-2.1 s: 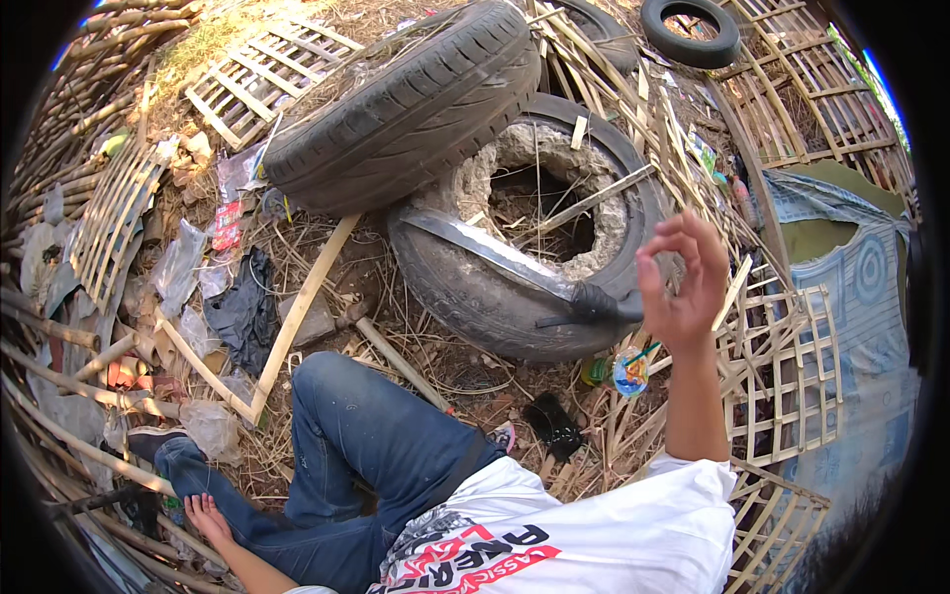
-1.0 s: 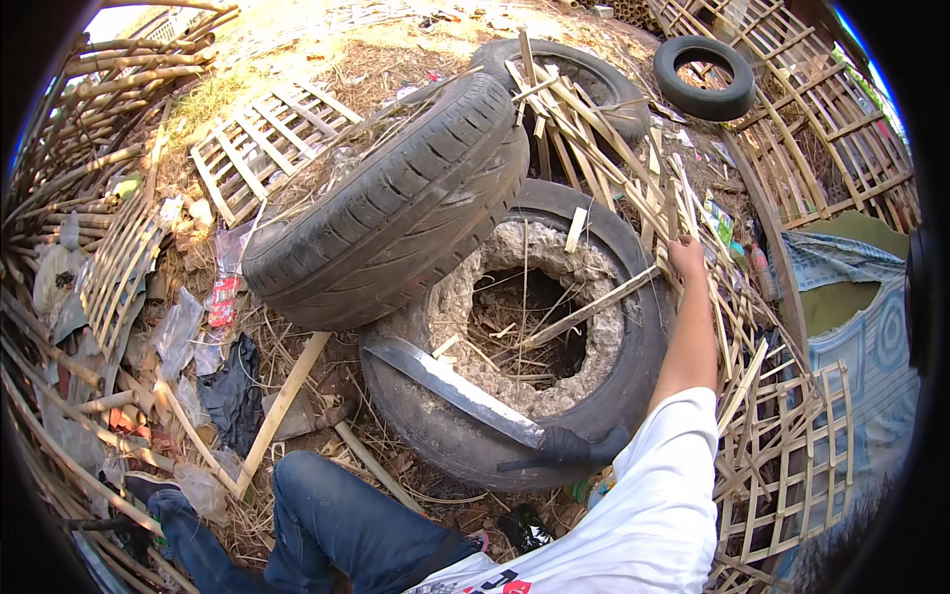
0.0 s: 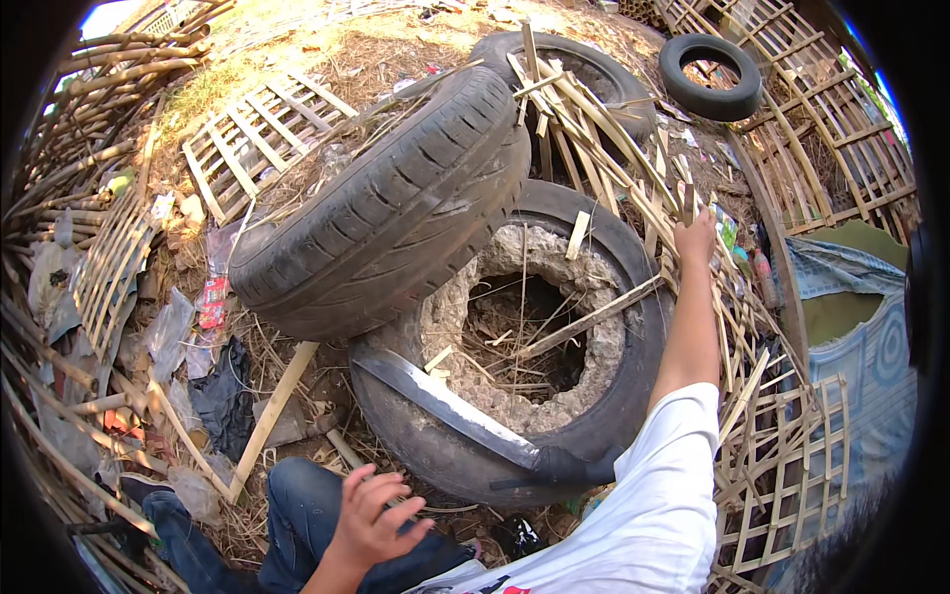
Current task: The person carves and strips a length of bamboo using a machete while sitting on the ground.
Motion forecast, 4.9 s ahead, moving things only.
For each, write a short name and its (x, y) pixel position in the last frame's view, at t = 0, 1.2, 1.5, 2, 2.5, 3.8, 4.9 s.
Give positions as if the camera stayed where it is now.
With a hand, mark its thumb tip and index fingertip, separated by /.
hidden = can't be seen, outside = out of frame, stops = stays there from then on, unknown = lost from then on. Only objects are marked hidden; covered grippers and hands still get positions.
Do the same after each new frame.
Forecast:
split bamboo strip with a node: hidden hidden (586, 107) (567, 107) (546, 105) (159, 473) (163, 503)
left hand: (412, 525)/(401, 505) (547, 518)/(541, 484) (546, 522)/(539, 494) (524, 517)/(537, 501) (544, 527)/(544, 496) (238, 557)/(253, 549) (230, 548)/(251, 564)
right hand: (682, 224)/(702, 208) (664, 175)/(664, 170) (620, 207)/(637, 184) (571, 113)/(566, 134) (588, 139)/(580, 149) (306, 586)/(309, 580) (328, 555)/(333, 551)

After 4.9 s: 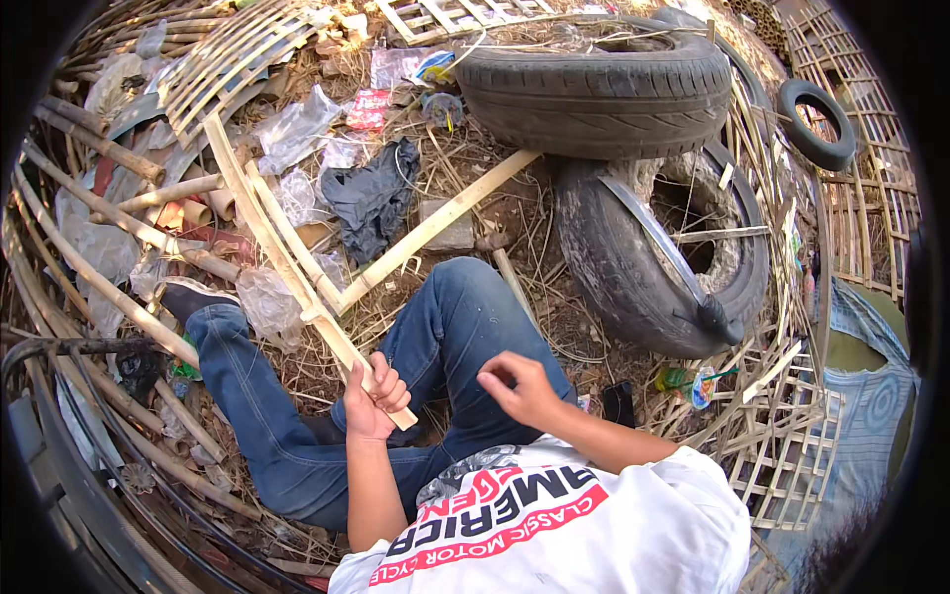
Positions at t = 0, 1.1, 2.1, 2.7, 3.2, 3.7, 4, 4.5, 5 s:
machete with black wrapped handle: (675, 260) (677, 261) (416, 258) outside (426, 201) (462, 199) (433, 198) (480, 196) (606, 107)
split bamboo strip with a node: (289, 275) (393, 207) (449, 198) (355, 219) (463, 191) (491, 190) (447, 187) (495, 180) (479, 239)
left hand: (354, 356)/(375, 382) (426, 364)/(417, 372) (451, 409)/(427, 411) (416, 396)/(389, 403) (450, 401)/(422, 392) (458, 409)/(430, 398) (459, 413)/(427, 403) (424, 351)/(402, 359) (369, 363)/(360, 364)
right hand: (486, 375)/(490, 371) (716, 341)/(724, 311) (552, 241)/(542, 211) (720, 65)/(727, 51) (569, 186)/(562, 155) (611, 168)/(606, 142) (583, 203)/(580, 175) (617, 182)/(620, 155) (645, 213)/(654, 200)

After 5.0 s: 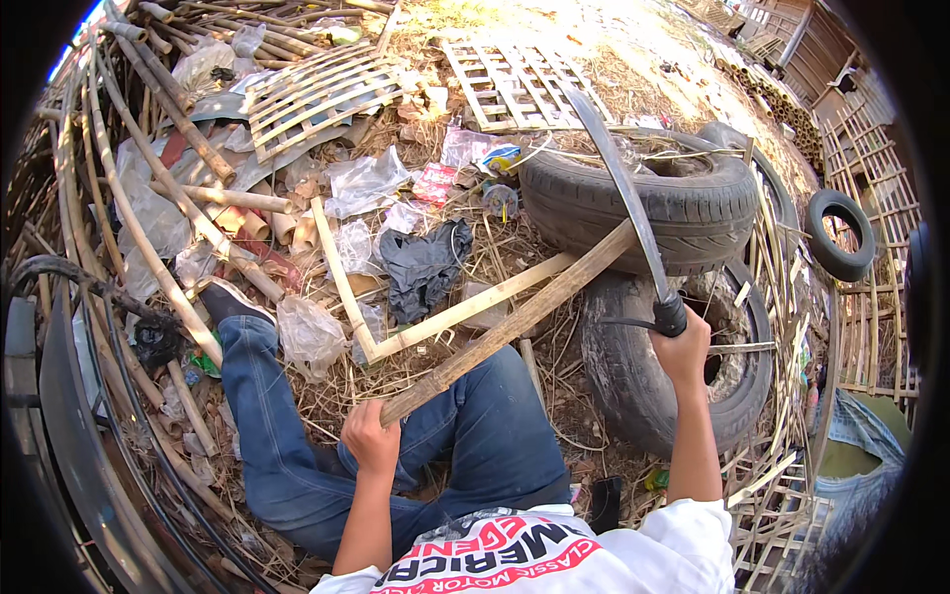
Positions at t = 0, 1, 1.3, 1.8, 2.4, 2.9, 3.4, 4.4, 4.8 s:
machete with black wrapped handle: (641, 226) (585, 246) (537, 282) (634, 298) (735, 367) (664, 404) (675, 382) stops
split bamboo strip with a node: (512, 327) (531, 312) (523, 298) (714, 336) (735, 397) stops
wider split bamboo strip with a knobby node: hidden hidden hidden (763, 187) (763, 187) (763, 187) (763, 187) (752, 208) (806, 218)
left hand: (391, 412)/(382, 411) (455, 433)/(436, 440) (476, 459)/(458, 455) (643, 444)/(663, 396) (663, 385)/(667, 369) (658, 394)/(654, 376) (655, 399)/(642, 385) (645, 414)/(638, 395) (659, 401)/(654, 380)
right hand: (659, 324)/(668, 314) (583, 381)/(587, 371) (562, 403)/(568, 388) (645, 445)/(661, 426) (724, 419)/(731, 424) (683, 447)/(692, 451) (742, 266)/(744, 268) (743, 224)/(747, 228) (824, 276)/(826, 275)

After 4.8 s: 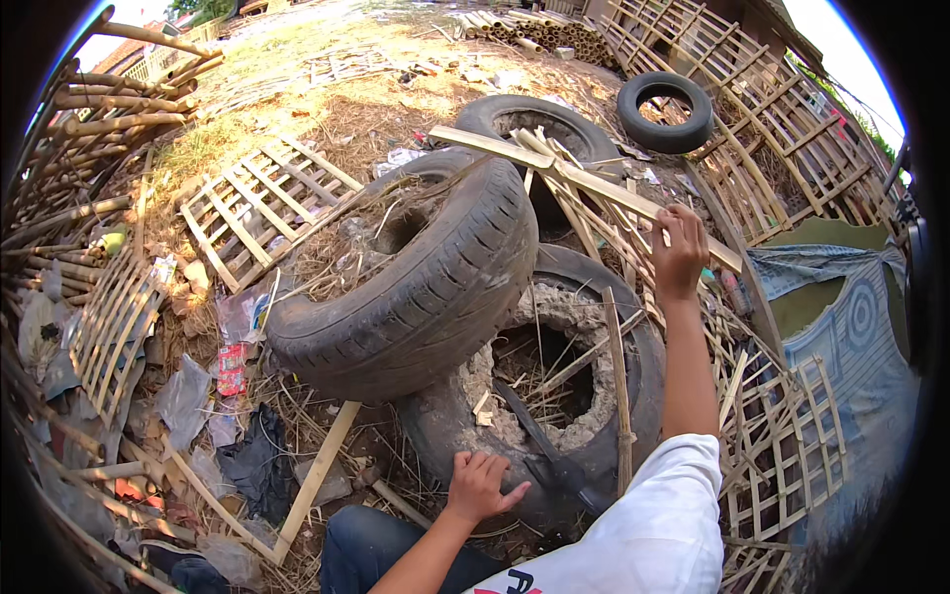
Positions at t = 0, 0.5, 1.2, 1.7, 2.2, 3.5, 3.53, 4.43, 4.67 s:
machete with black wrapped handle: (546, 443) (546, 443) (546, 443) (552, 433) (533, 445) (286, 531) (284, 533) (285, 472) (289, 489)
wider split bamboo strip with a knobby node: (594, 184) (456, 537) outside (281, 557) (225, 588) (221, 579) (219, 581) (243, 593) outside
left hand: (527, 483)/(507, 470) (358, 541)/(299, 463) (377, 589)/(379, 581) (368, 585)/(359, 577) outside outside outside outside outside
right hand: (664, 221)/(666, 219) (616, 373)/(626, 392) (540, 433)/(566, 395) (583, 468)/(598, 465) (548, 532)/(556, 521) (378, 527)/(355, 515) (376, 530)/(353, 518) (389, 479)/(374, 469) (387, 489)/(369, 479)

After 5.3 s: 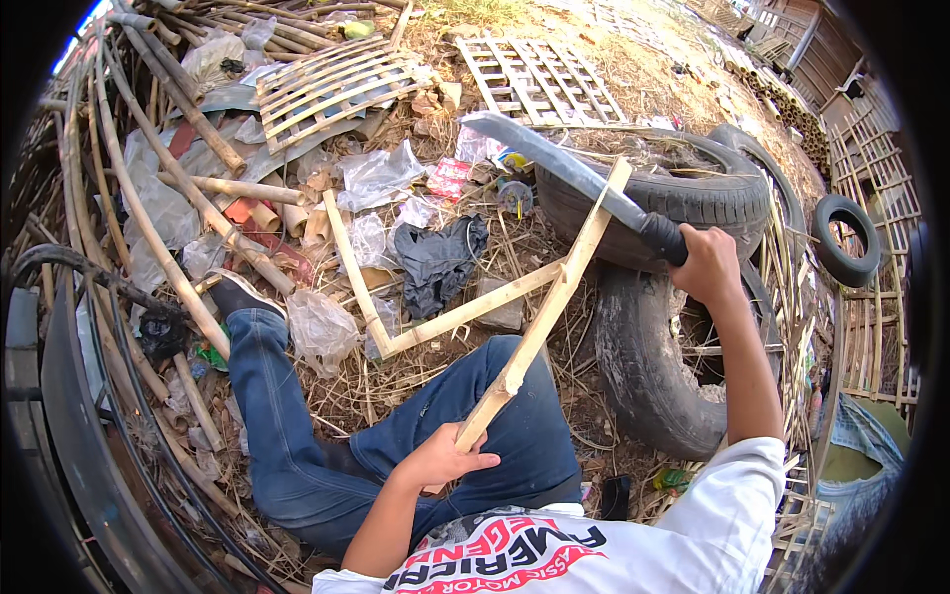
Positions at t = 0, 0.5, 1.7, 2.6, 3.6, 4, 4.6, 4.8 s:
machete with black wrapped handle: (601, 190) (684, 144) (467, 290) (606, 121) (525, 216) (530, 268) (532, 286) (591, 249)
wider split bamboo strip with a knobby node: (549, 312) (439, 298) (503, 319) (565, 318) (519, 296) (518, 311) (510, 316) (502, 313)
left hand: (500, 463)/(475, 454) (436, 472)/(422, 458) (465, 475)/(464, 459) (480, 506)/(482, 480) (467, 485)/(441, 465) (453, 484)/(426, 467) (439, 467)/(404, 454) (437, 468)/(407, 455)
right hand: (676, 262)/(683, 246) (708, 234)/(717, 232) (600, 321)/(594, 296) (660, 221)/(667, 210) (580, 350)/(587, 336) (582, 400)/(589, 388) (565, 426)/(567, 410) (589, 396)/(590, 380)

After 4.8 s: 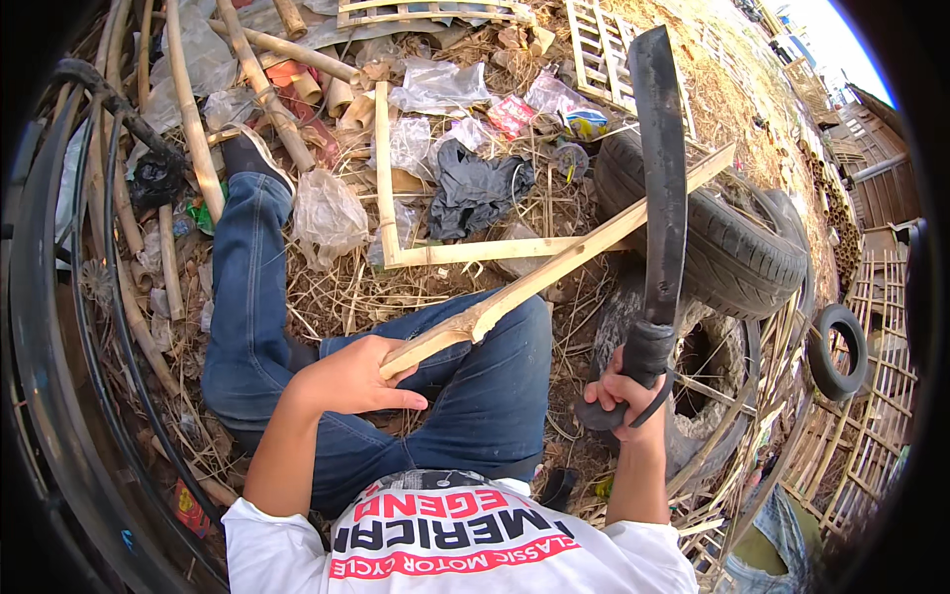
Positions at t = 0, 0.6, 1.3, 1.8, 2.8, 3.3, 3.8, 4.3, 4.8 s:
machete with black wrapped handle: (665, 245) (619, 264) (634, 265) (540, 292) (521, 291) (509, 288) (500, 285) (566, 272) (492, 300)
wider split bamboo strip with a knobby node: (557, 267) (535, 277) (534, 266) (542, 278) (532, 279) (536, 291) (527, 285) (526, 279) (527, 291)
left hand: (427, 408)/(395, 383) (416, 408)/(387, 386) (421, 401)/(396, 380) (424, 401)/(403, 379) (424, 394)/(402, 370) (422, 385)/(412, 350) (426, 380)/(411, 356) (432, 389)/(417, 363) (422, 393)/(404, 372)
right hand: (606, 386)/(612, 370) (595, 395)/(598, 380) (593, 403)/(595, 385) (563, 432)/(556, 417) (542, 431)/(539, 417) (525, 431)/(529, 418) (522, 419)/(524, 411) (536, 409)/(538, 393) (527, 427)/(526, 411)

